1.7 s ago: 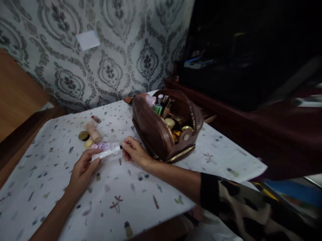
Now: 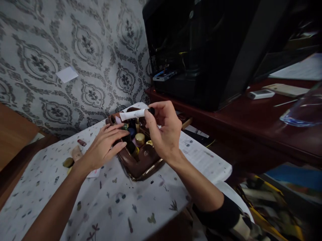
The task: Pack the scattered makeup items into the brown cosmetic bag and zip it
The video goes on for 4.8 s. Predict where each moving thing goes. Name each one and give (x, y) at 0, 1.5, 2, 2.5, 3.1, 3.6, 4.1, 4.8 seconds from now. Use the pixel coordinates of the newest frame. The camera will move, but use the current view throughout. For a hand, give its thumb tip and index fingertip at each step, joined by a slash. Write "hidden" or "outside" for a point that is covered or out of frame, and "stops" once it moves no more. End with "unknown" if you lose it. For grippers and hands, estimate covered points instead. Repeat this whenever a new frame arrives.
slim white tube with black cap: (136, 114) (138, 127) (138, 128) (139, 127) hidden hidden hidden (138, 127)
left hand: (125, 141)/(131, 133) (113, 140)/(124, 143) (113, 141)/(123, 143) (113, 141)/(124, 143) (110, 144)/(117, 140) (111, 142)/(119, 137) (96, 153)/(94, 144) (75, 178)/(70, 166)
right hand: (146, 111)/(148, 110) (136, 122)/(137, 124) (139, 123)/(141, 127) (140, 124)/(140, 127) (131, 130)/(120, 125) (129, 131)/(116, 128) (124, 131)/(115, 125) (97, 186)/(91, 183)

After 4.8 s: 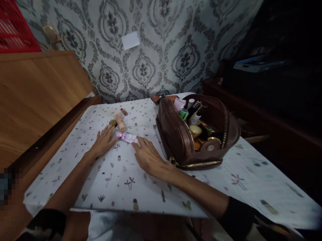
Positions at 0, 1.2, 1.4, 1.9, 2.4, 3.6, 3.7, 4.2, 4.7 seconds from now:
small pink lip gloss: (124, 111) hidden hidden (130, 109) (135, 114) (147, 130) (148, 134) (147, 150) (143, 165)
left hand: (119, 137)/(115, 127) (128, 116)/(127, 112) (129, 113)/(127, 112) (126, 112)/(128, 110) (137, 115)/(137, 115) (144, 133)/(146, 131) (144, 138)/(147, 135) (149, 155)/(148, 143) (138, 169)/(141, 163)
right hand: (139, 153)/(133, 147) (135, 155)/(135, 150) (135, 155)/(135, 151) (135, 155)/(136, 152) (134, 155)/(136, 151) (142, 145)/(139, 146) (143, 142)/(139, 140) (152, 133)/(151, 128) (148, 134)/(146, 133)

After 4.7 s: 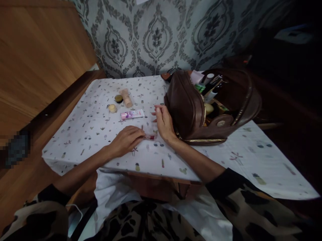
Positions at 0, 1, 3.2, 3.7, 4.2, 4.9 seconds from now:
small pink lip gloss: (149, 137) (138, 128) (146, 122) (145, 121) (144, 120) (190, 102)
left hand: (144, 139)/(147, 135) (138, 131)/(139, 127) (147, 127)/(149, 124) unknown
right hand: (158, 107)/(154, 107) (141, 132)/(141, 129) unknown

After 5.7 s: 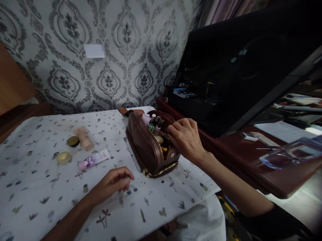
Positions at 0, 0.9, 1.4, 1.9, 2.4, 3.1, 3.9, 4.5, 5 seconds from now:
pink and purple cream tube: (94, 160) (94, 160) (98, 157) (96, 171) (97, 175) (109, 157) (108, 160) stops
left hand: (130, 178)/(133, 181) (109, 156)/(112, 156) (103, 161)/(92, 144) (93, 183)/(93, 169) (94, 184)/(95, 174) (109, 158)/(110, 159) (104, 158)/(112, 159) (109, 161)/(111, 167) (107, 159)/(110, 158)
right hand: (167, 132)/(168, 135) (134, 175)/(129, 180) (111, 164)/(103, 156) (119, 164)/(112, 162) (107, 178)/(100, 161) (111, 159)/(113, 165) (114, 155)/(112, 153) (116, 152)/(118, 158) (116, 152)/(117, 157)

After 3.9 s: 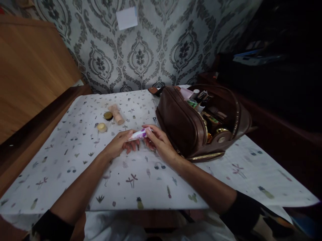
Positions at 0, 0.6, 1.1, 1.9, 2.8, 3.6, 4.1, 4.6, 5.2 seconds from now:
pale yellow makeup sponge: (102, 127) (102, 127) (102, 127) (102, 127) (102, 127) (102, 127) (102, 127) (92, 127) (77, 133)
left hand: (135, 131)/(141, 135) (139, 134)/(140, 142) (137, 133)/(140, 133) (134, 129)/(137, 135) (138, 134)/(138, 132) (139, 136)/(138, 131) (125, 123)/(125, 119) (110, 124)/(113, 124) (105, 119)/(103, 108)
right hand: (145, 129)/(142, 128) (147, 127)/(147, 134) (147, 127)/(147, 133) (144, 130)/(145, 130) (146, 127)/(148, 136) (146, 127)/(148, 135) (149, 124)/(151, 136) stops

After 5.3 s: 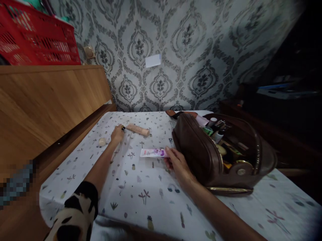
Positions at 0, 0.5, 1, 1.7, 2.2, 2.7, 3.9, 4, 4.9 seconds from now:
pink and purple cream tube: (154, 153) (155, 153) (155, 153) (153, 152) (150, 154) (156, 150) (283, 139) (292, 139) (269, 154)
stubby black makeup brush: (123, 128) (120, 135) (129, 149) (135, 168) (136, 168) (139, 162) (144, 156) stops
left hand: (122, 131)/(123, 124) (119, 129)/(121, 129) (130, 143)/(132, 145) (140, 155)/(138, 164) (145, 158)/(142, 167) (145, 152)/(142, 158) (199, 184)/(217, 174) (232, 205)/(247, 179) (234, 203)/(267, 180)
right hand: (163, 146)/(167, 157) (163, 146)/(166, 157) (164, 146)/(166, 156) (164, 148)/(164, 153) (162, 148)/(163, 155) (162, 153)/(161, 148) outside outside (250, 148)/(260, 146)

